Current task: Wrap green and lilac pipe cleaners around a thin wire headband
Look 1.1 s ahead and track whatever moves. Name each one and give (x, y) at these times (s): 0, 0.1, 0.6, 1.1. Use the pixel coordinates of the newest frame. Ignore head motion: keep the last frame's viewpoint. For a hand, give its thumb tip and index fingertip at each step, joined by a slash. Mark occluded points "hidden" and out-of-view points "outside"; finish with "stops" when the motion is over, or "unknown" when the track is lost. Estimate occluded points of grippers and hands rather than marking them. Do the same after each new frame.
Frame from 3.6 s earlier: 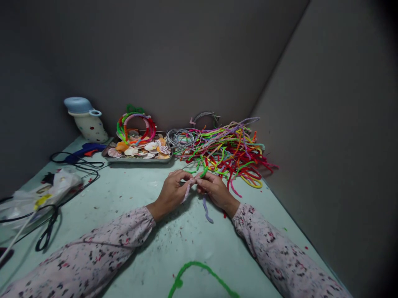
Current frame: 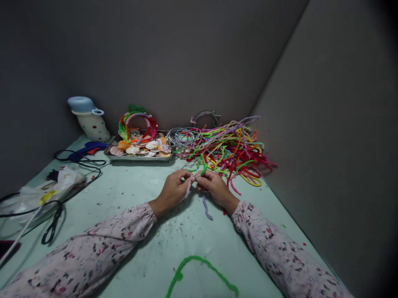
left hand: (193, 178)/(194, 180) (193, 178)/(194, 181) (193, 178)/(194, 181) (189, 174)/(191, 173)

